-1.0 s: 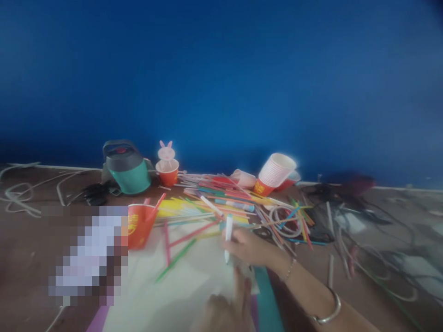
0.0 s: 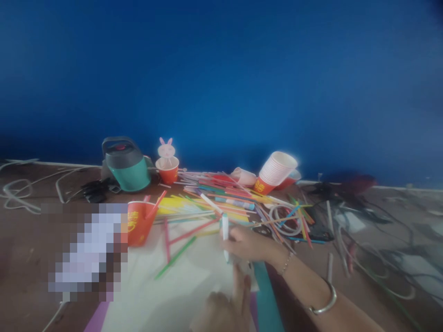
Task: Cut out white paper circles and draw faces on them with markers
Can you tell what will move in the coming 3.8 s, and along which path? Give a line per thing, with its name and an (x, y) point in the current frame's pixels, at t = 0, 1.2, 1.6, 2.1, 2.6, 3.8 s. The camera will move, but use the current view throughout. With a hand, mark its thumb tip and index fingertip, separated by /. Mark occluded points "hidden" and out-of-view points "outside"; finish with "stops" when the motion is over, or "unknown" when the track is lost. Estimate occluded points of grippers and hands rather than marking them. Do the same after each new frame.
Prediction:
white marker with teal cap: (226, 238) (233, 233) (239, 231) (260, 240) (275, 262) (277, 318)
right hand: (224, 244)/(230, 249) (230, 238)/(236, 246) (234, 236)/(240, 245) (248, 242)/(250, 252) (260, 256)/(259, 266) (262, 303)/(258, 310)

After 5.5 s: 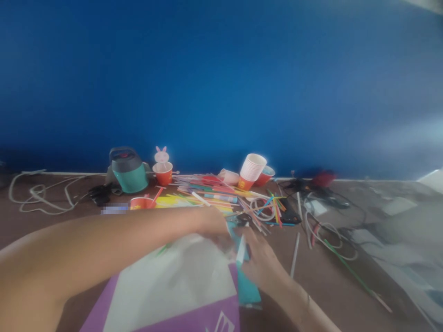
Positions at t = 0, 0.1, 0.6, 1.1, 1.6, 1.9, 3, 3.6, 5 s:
white marker with teal cap: (242, 249) (249, 263) (201, 282) (202, 276) (204, 269) (204, 267) (219, 285) (245, 282) (229, 214)
right hand: (242, 253)/(236, 240) (244, 260)/(235, 248) (212, 271)/(199, 254) (210, 267)/(199, 254) (214, 262)/(204, 251) (216, 262)/(204, 250) (220, 272)/(210, 271) (233, 271)/(226, 272) (222, 213)/(224, 221)

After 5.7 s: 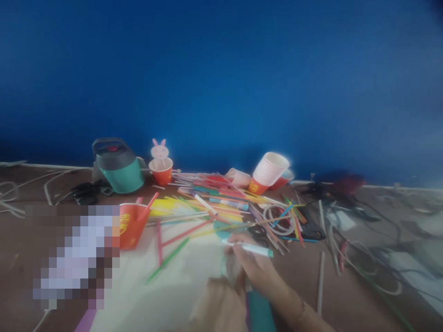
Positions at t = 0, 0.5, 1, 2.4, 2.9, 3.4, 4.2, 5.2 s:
white marker with teal cap: (249, 247) (257, 251) (250, 278) (235, 263) (217, 237) (193, 214) (200, 244) (270, 308)
clear tape roll: hidden hidden hidden hidden hidden hidden (205, 255) (211, 308)
right hand: (236, 243)/(227, 245) (241, 244)/(231, 240) (247, 291)/(229, 260) (221, 247)/(214, 260) (218, 254)/(216, 236) unknown

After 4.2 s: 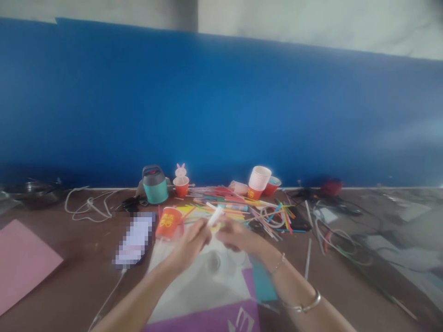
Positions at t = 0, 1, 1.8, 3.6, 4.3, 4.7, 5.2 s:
white marker with teal cap: (214, 218) (260, 257) (251, 277) (231, 266) (251, 250) (251, 249) (231, 257)
clear tape roll: (217, 230) (225, 273) (230, 277) hidden (229, 277) (228, 276) (212, 272)
left hand: (211, 226)/(208, 237) (221, 289)/(225, 260) (229, 293)/(231, 270) unknown
right hand: (212, 234)/(211, 231) (253, 256)/(244, 256) (241, 272)/(246, 282) (229, 266)/(229, 270) (248, 245)/(252, 257) (247, 242)/(249, 253) (223, 255)/(226, 265)

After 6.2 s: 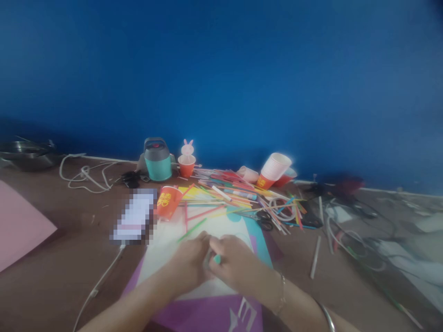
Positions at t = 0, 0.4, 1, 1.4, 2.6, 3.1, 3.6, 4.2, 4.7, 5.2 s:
white marker with teal cap: (217, 258) (228, 245) (234, 236) (242, 224) (229, 244) (231, 225) (237, 222) (227, 235) (224, 246) (239, 203)
clear tape roll: (208, 262) (212, 257) (214, 258) (219, 244) (216, 244) (218, 246) (221, 245) (209, 233) (207, 233) (219, 239)
left hand: (212, 271)/(213, 253) (211, 277)/(213, 252) (209, 278)/(212, 249) (212, 255)/(220, 232) (217, 253)/(223, 239) (213, 254)/(220, 237) (215, 258)/(220, 232) (203, 216)/(213, 205) (203, 248)/(194, 212) (217, 253)/(225, 228)
right hand: (216, 258)/(212, 256) (222, 244)/(225, 252) (232, 230)/(235, 241) (240, 218)/(237, 223) (225, 238)/(224, 245) (225, 228)/(226, 237) (234, 216)/(240, 229) (220, 228)/(223, 240) (206, 243)/(213, 251) (245, 198)/(244, 200)

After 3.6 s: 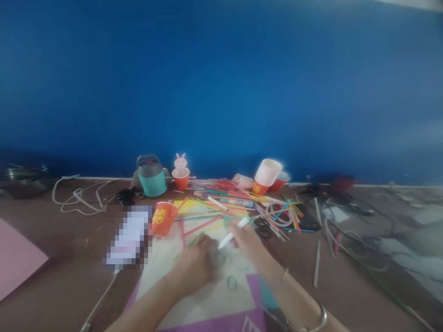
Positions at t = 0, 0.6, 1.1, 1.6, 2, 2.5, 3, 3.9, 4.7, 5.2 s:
white marker with teal cap: (233, 233) (223, 248) (220, 260) (235, 212) (236, 201) stops
clear tape roll: (219, 259) (205, 248) (203, 248) (217, 253) (199, 214) stops
black-handled scissors: (262, 227) (262, 227) (262, 227) (262, 228) (262, 229) (268, 236) (302, 290) (281, 264) (269, 266) (261, 266)
left hand: (213, 274)/(218, 245) (197, 231)/(208, 217) (199, 265)/(190, 226) (216, 268)/(223, 240) (200, 220)/(203, 204) (250, 328)/(246, 259) (248, 304)/(234, 290) (240, 295)/(240, 303) stops
right hand: (229, 227)/(236, 241) (215, 242)/(218, 254) (201, 260)/(208, 268) (240, 206)/(240, 209) (268, 233)/(256, 227) (280, 251)/(262, 240) (305, 306)/(289, 299) (291, 277)/(277, 274) (279, 279)/(267, 273) (273, 281)/(260, 273)

